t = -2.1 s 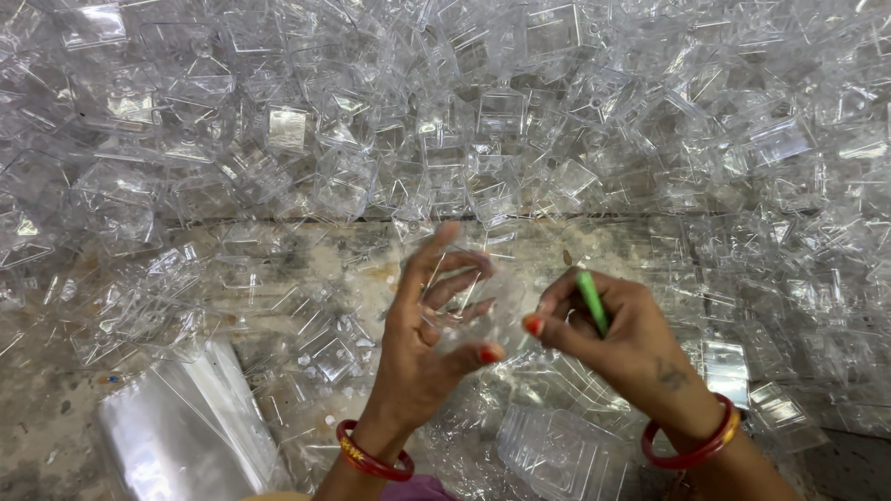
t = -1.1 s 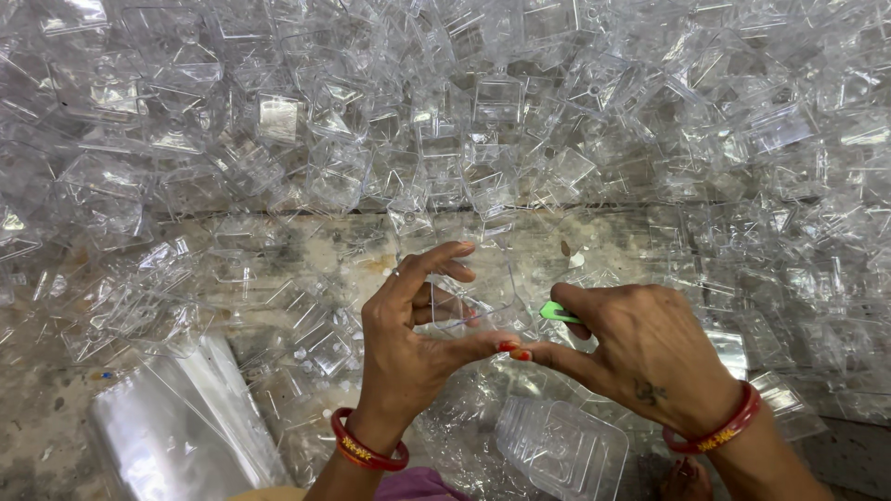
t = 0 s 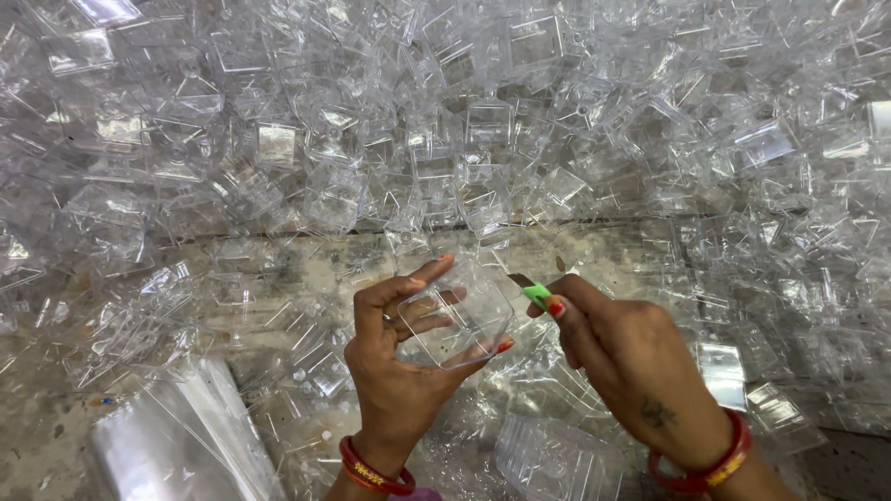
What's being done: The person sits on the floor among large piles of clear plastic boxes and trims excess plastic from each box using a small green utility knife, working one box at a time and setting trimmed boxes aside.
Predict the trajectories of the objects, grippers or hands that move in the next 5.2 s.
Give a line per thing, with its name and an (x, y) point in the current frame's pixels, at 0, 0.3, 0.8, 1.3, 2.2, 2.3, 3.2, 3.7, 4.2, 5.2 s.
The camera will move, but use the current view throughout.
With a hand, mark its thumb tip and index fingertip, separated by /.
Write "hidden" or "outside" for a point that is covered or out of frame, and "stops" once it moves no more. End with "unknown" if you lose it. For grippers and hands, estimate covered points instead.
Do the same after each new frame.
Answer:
green utility knife: (537, 295) (523, 300) (534, 294) (745, 267) outside outside outside outside outside outside
clear plastic box: (457, 315) (467, 326) (463, 320) (392, 312) outside outside outside outside outside outside
left hand: (497, 346)/(424, 281) (510, 351)/(438, 298) (509, 350)/(431, 305) (399, 329)/(375, 259) outside outside outside outside outside outside
right hand: (556, 303)/(547, 303) (542, 318)/(536, 307) (550, 313)/(547, 303) (730, 276)/(684, 225) outside outside outside outside outside outside

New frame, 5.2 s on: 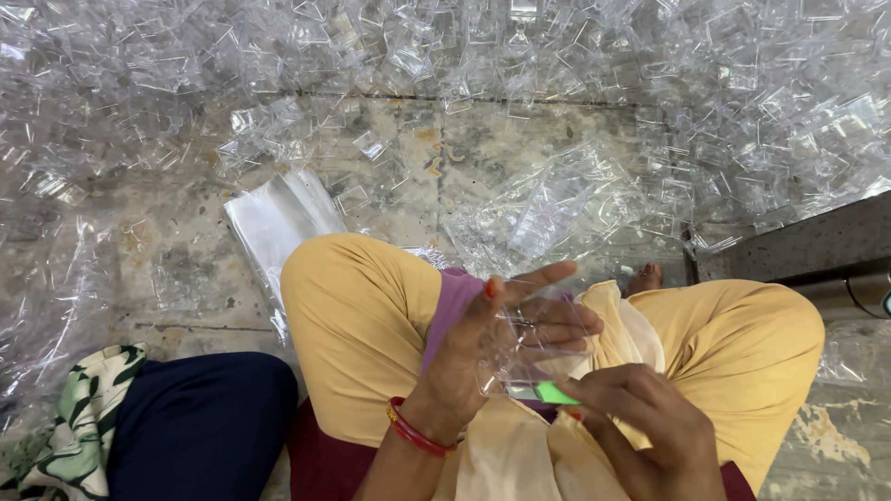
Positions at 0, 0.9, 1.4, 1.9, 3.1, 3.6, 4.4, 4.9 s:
green utility knife: (554, 394) (639, 354) (630, 325) (580, 312) (566, 290) (576, 311) (585, 202) (580, 166)
clear plastic box: (526, 351) (573, 340) (507, 291) (513, 284) (520, 239) (510, 254) (520, 125) (529, 92)
left hand: (488, 279)/(567, 270) (639, 385)/(513, 251) (492, 307)/(489, 219) (517, 268)/(502, 204) (543, 235)/(521, 157) (511, 260)/(490, 170) (521, 134)/(505, 91) (543, 103)/(528, 70)
right hand: (582, 417)/(570, 380) (565, 362)/(624, 298) (635, 343)/(610, 307) (584, 331)/(568, 294) (527, 290)/(578, 316) (532, 300)/(583, 334) (554, 189)/(585, 222) (551, 164)/(586, 185)

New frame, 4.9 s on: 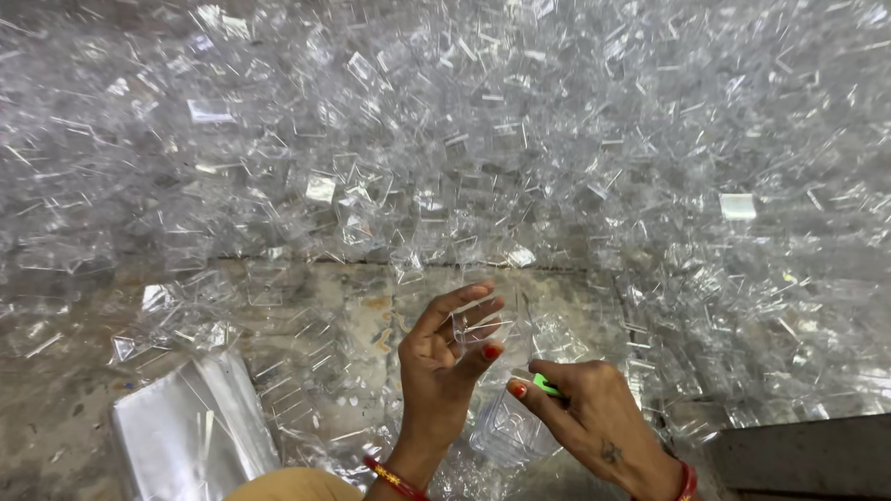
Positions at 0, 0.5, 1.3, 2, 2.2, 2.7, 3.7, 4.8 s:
green utility knife: (546, 384) (543, 384) (566, 359) (582, 341) (601, 336) (623, 394) (589, 400) (500, 461)
clear plastic box: (484, 320) (494, 340) (536, 410) hidden hidden hidden hidden hidden
clear plastic box: hidden hidden hidden (317, 320) (345, 290) (454, 376) (407, 377) (400, 405)
left hand: (501, 341)/(482, 290) (509, 355)/(493, 299) (546, 454)/(556, 372) (336, 331)/(302, 294) (369, 308)/(331, 278) (476, 405)/(449, 340) (439, 420)/(407, 328) (426, 463)/(420, 318)
right hand: (514, 386)/(553, 401) (509, 403)/(561, 412) (591, 332)/(578, 365) (556, 331)/(560, 356) (575, 328)/(582, 353) (578, 381)/(573, 363) (531, 380)/(530, 368) (465, 460)/(464, 431)

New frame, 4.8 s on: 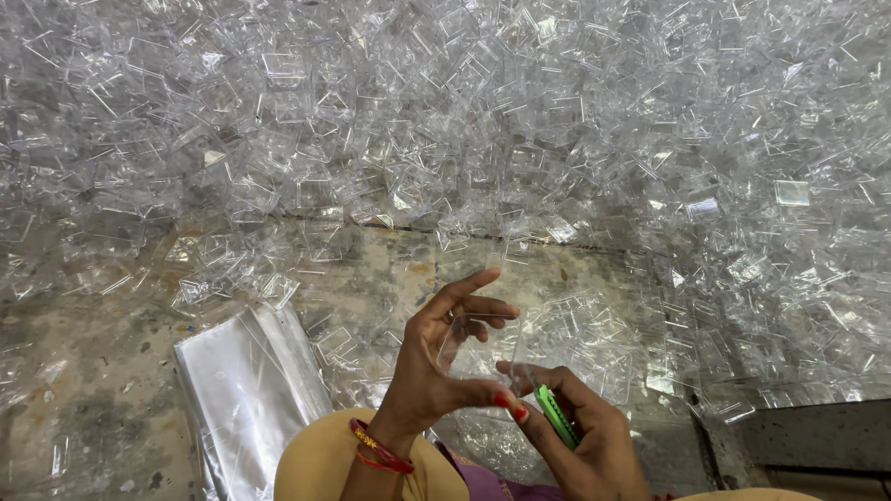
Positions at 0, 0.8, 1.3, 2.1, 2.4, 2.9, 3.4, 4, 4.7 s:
green utility knife: (555, 415) (557, 385) (552, 381) (580, 398) (596, 388) (546, 428) (553, 413) (584, 405) (571, 433)
clear plastic box: (480, 351) (480, 339) (478, 348) (488, 352) (501, 379) (464, 364) (482, 354) (491, 375) (496, 374)
left hand: (510, 402)/(494, 274) (433, 287)/(490, 299) (436, 289)/(495, 305) (457, 293)/(516, 307) (462, 307)/(544, 309) (504, 404)/(470, 302) (471, 371)/(505, 318) (495, 407)/(511, 319) (490, 407)/(518, 318)
right hand: (522, 411)/(520, 386) (558, 388)/(551, 360) (537, 382)/(541, 363) (559, 407)/(552, 351) (529, 396)/(545, 341) (569, 385)/(534, 373) (568, 433)/(561, 391) (584, 416)/(579, 384) (567, 433)/(565, 403)

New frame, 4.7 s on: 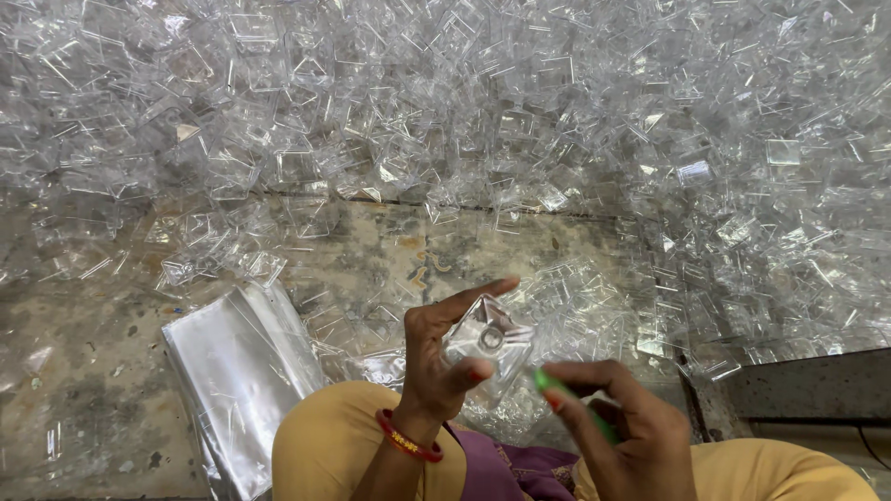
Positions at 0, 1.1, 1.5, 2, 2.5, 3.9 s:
green utility knife: (564, 395) (588, 388) (586, 386) (565, 376) (607, 395) (636, 486)
clear plastic box: (489, 341) (486, 343) (483, 342) (473, 337) (491, 342) outside
left hand: (483, 372)/(510, 285) (458, 313)/(489, 269) (456, 315)/(484, 284) (424, 300)/(462, 271) (457, 307)/(492, 283) (517, 480)/(551, 455)
right hand: (561, 396)/(558, 368) (561, 408)/(577, 353) (579, 378)/(564, 359) (576, 394)/(573, 354) (618, 398)/(599, 370) outside/(626, 484)

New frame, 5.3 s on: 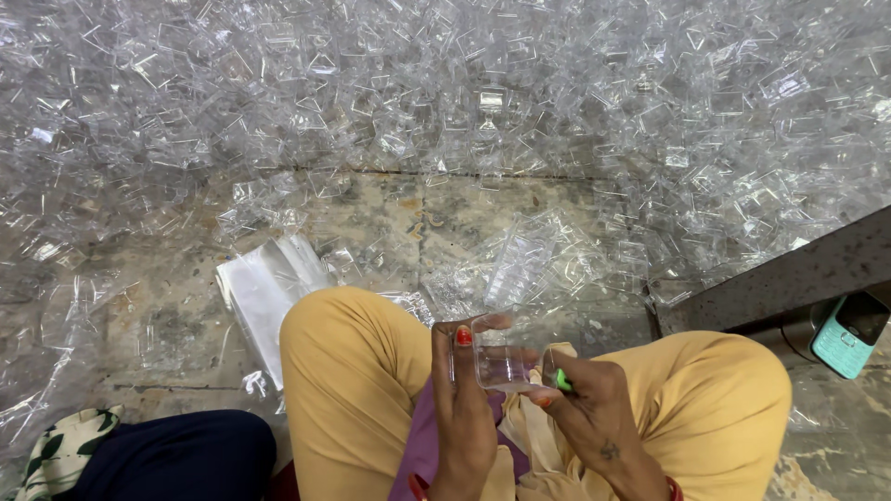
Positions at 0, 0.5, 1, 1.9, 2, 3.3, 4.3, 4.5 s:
green utility knife: (561, 379) (567, 356) (566, 373) (560, 355) (559, 360) (576, 340) (560, 240) (578, 241)
clear plastic box: (504, 362) (509, 346) (498, 336) (492, 342) (495, 338) (516, 326) (534, 230) (544, 229)
left hand: (461, 334)/(489, 325) (498, 361)/(478, 353) (504, 363)/(465, 346) (503, 370)/(471, 312) (505, 368)/(470, 311) (490, 350)/(502, 287) (434, 312)/(439, 295) (459, 320)/(462, 298)
right hand: (529, 389)/(552, 383) (527, 388)/(554, 349) (540, 369)/(553, 386) (518, 390)/(548, 345) (524, 383)/(548, 357) (524, 355)/(538, 294) (523, 255)/(548, 203) (539, 256)/(561, 206)

